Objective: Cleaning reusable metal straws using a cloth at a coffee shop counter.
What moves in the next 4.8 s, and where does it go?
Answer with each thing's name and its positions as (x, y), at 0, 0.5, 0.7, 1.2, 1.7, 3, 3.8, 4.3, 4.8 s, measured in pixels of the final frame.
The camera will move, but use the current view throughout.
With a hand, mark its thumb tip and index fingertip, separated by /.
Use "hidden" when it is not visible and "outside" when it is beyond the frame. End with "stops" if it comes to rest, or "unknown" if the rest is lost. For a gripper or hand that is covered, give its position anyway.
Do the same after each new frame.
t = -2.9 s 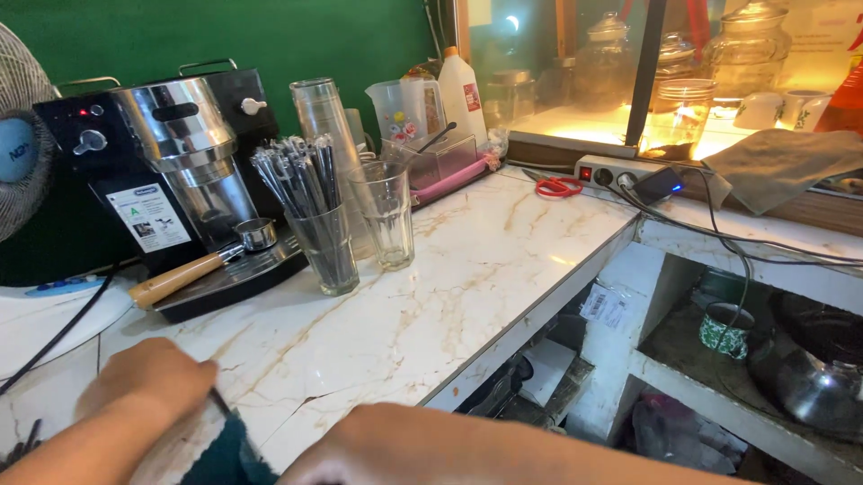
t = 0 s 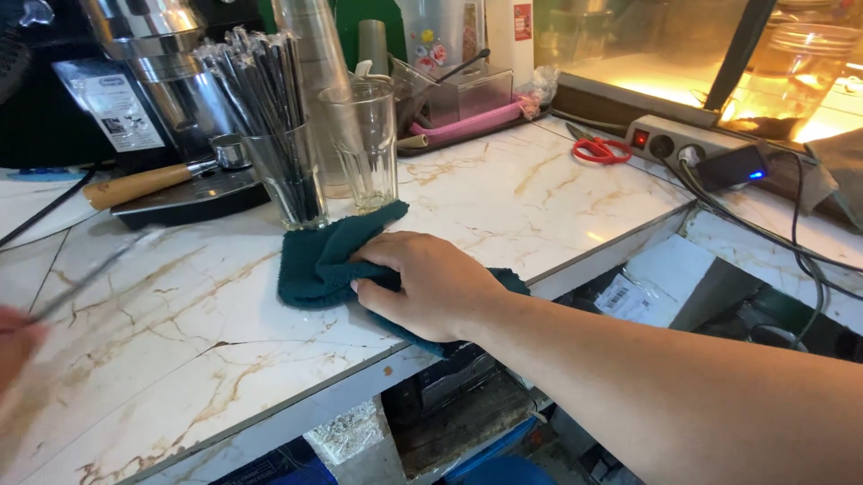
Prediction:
dark teal cloth: (353, 267) (392, 254) (346, 263) (279, 301) (293, 289) (152, 351) (152, 351) (219, 328) (83, 380)
thin black straw: hidden (224, 337) (229, 337) (216, 350) (188, 361) (93, 409) (97, 410) (101, 407) (125, 383)
right hand: (355, 289)/(355, 265) (390, 219)/(394, 228) (342, 264)/(341, 248) (283, 344)/(265, 305) (296, 334)/(289, 287) (139, 383)/(179, 338) (143, 378)/(177, 335) (208, 347)/(237, 310) (85, 429)/(121, 372)

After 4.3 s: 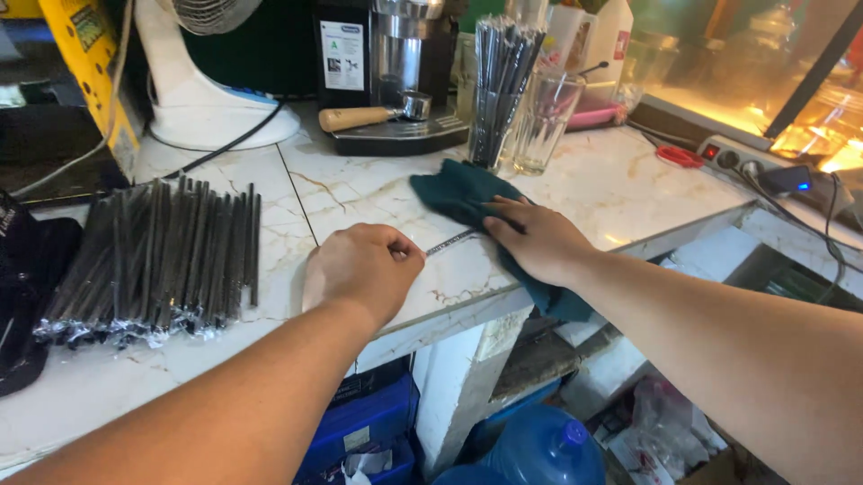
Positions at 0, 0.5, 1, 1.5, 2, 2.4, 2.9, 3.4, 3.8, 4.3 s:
dark teal cloth: (483, 216) (423, 227) (526, 207) (438, 217) (428, 192) (429, 181) (426, 184) (424, 214) (453, 232) (483, 266)
thin black straw: (449, 242) (464, 230) (455, 215) (442, 198) (439, 217) (439, 212) (437, 213) (451, 179) (458, 185) (410, 207)
left hand: (419, 255)/(414, 260) (423, 255)/(412, 257) (422, 248)/(413, 253) (423, 249)/(410, 249) (428, 248)/(417, 251) (428, 246)/(416, 251) (430, 245)/(417, 253) (422, 233)/(409, 243) (435, 217)/(411, 207) (451, 225)/(417, 227)
right hand: (488, 223)/(485, 208) (442, 254)/(432, 231) (532, 176)/(519, 175) (444, 237)/(420, 214) (431, 198)/(421, 180) (428, 186)/(422, 177) (427, 190)/(420, 175) (433, 247)/(420, 212) (454, 265)/(432, 232) (496, 287)/(465, 263)

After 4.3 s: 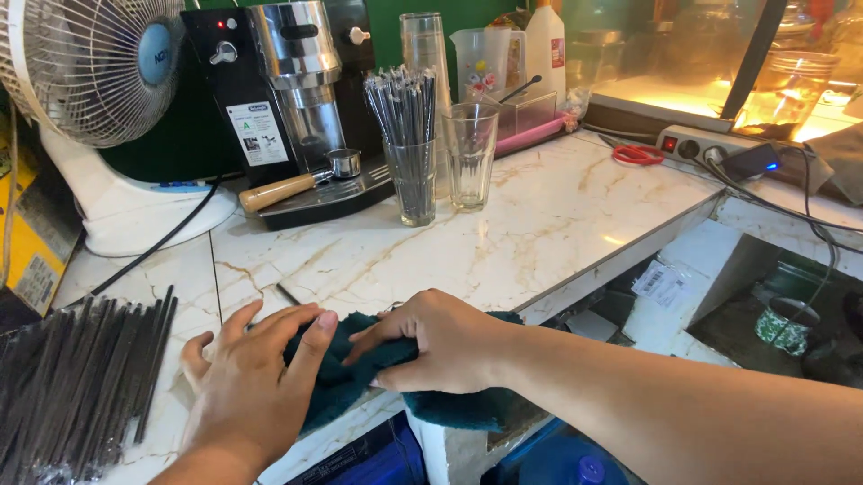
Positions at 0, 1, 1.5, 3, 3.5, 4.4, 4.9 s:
dark teal cloth: (371, 361) (455, 274) (462, 275) (476, 267) (470, 264) (465, 269) (443, 266)
thin black straw: (294, 302) (307, 309) (363, 323) (393, 93) hidden hidden hidden
thin black straw: hidden hidden hidden hidden hidden (187, 355) (271, 360)
left hand: (330, 320)/(315, 316) (314, 340)/(298, 331) (355, 323)/(360, 318) (398, 34)/(371, 40) (344, 96)/(315, 68) (168, 431)/(156, 396) (246, 427)/(241, 402)
right hand: (385, 386)/(352, 361) (478, 293)/(456, 273) (484, 293)/(459, 270) (493, 286)/(468, 264) (497, 284)/(472, 263) (484, 286)/(463, 261) (455, 267)/(451, 255)

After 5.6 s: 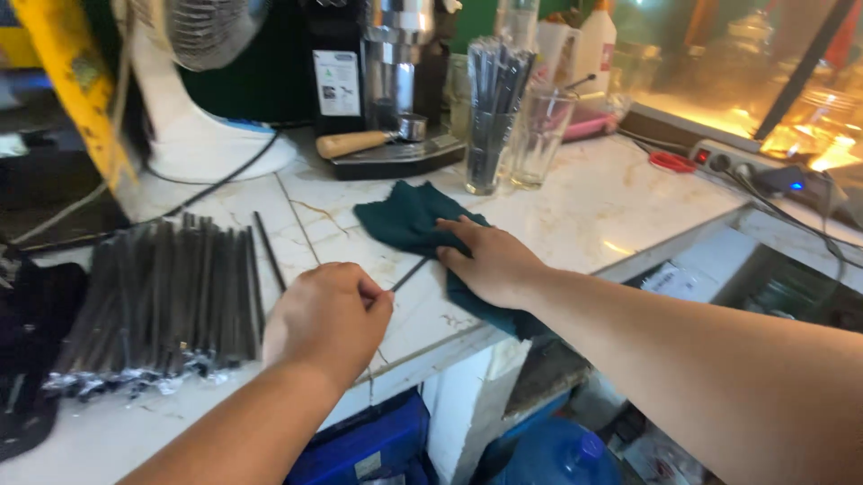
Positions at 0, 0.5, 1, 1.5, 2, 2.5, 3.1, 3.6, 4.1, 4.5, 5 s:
dark teal cloth: (434, 236) (417, 237) (403, 250) (380, 266) (435, 228) (378, 259) (390, 264) (397, 258) (418, 244) (405, 256) (448, 209)
thin black straw: (410, 273) (400, 275) (393, 280) (406, 265) (403, 269) (412, 263) (419, 258) (395, 281) (399, 280) (413, 265) (388, 274)
left hand: (388, 298)/(373, 308) (379, 292)/(379, 286) (383, 289)/(363, 294) (377, 293)/(360, 296) (377, 296)/(365, 305) (368, 293)/(353, 291) (375, 289)/(340, 269) (379, 293)/(355, 277) (384, 288)/(358, 276) (371, 299)/(349, 283) (347, 307)/(322, 292)
right hand: (441, 254)/(439, 224) (433, 264)/(427, 239) (430, 273)/(417, 244) (400, 300)/(384, 271) (447, 247)/(439, 221) (400, 288)/(390, 266) (406, 284)/(386, 274) (418, 273)/(399, 264) (433, 263)/(424, 244) (421, 280)/(401, 263) (454, 236)/(443, 216)

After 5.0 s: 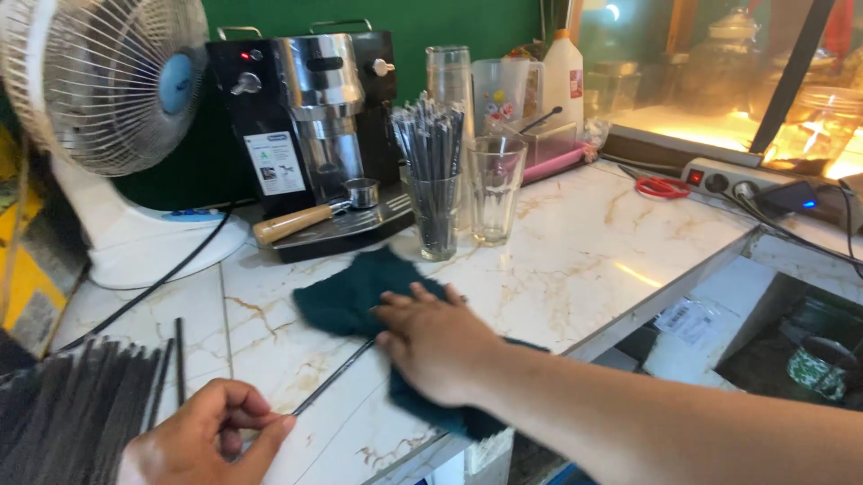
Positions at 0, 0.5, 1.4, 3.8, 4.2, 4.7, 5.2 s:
dark teal cloth: (375, 310) (351, 329) (306, 409) (467, 344) (458, 341) (501, 301) (350, 372)
thin black straw: (333, 377) (336, 373) (344, 362) (422, 161) stops
thin black straw: hidden hidden hidden hidden (176, 393) (362, 378) (392, 373)
right hand: (378, 347)/(374, 315) (364, 361)/(361, 320) (291, 459)/(313, 388) (496, 356)/(471, 328) (493, 347)/(469, 318) (497, 278)/(494, 265) (367, 406)/(335, 372)

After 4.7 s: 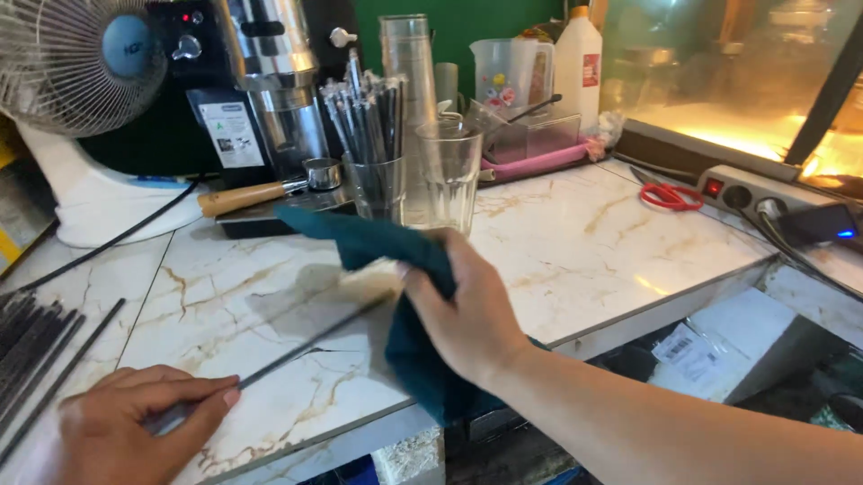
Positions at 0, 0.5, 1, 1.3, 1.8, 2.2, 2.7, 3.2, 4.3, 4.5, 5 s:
dark teal cloth: (411, 296) (239, 350) (265, 340) (258, 345) (346, 320) (295, 358) (348, 379) (253, 376) (308, 409) (282, 363) (299, 390)
thin black straw: (290, 356) (300, 356) (265, 374) (259, 376) (268, 363) (222, 372) (228, 369) (244, 416) (250, 422) (251, 424) (242, 414)
left hand: (230, 402)/(225, 390) (234, 407)/(218, 413) (228, 404)/(219, 411) (226, 404)/(219, 407) (201, 391)/(183, 397) (212, 387)/(192, 378) (245, 400)/(222, 355) (247, 416)/(117, 309) (250, 412)/(145, 305) (247, 410)/(143, 307) (243, 406)/(142, 314)
right hand: (404, 271)/(414, 256) (240, 388)/(232, 348) (261, 368)/(264, 326) (266, 373)/(260, 336) (358, 349)/(355, 309) (292, 376)/(292, 346) (332, 304)/(317, 294) (223, 394)/(217, 360) (216, 362)/(266, 356) (202, 341)/(243, 332) (215, 367)/(259, 361)

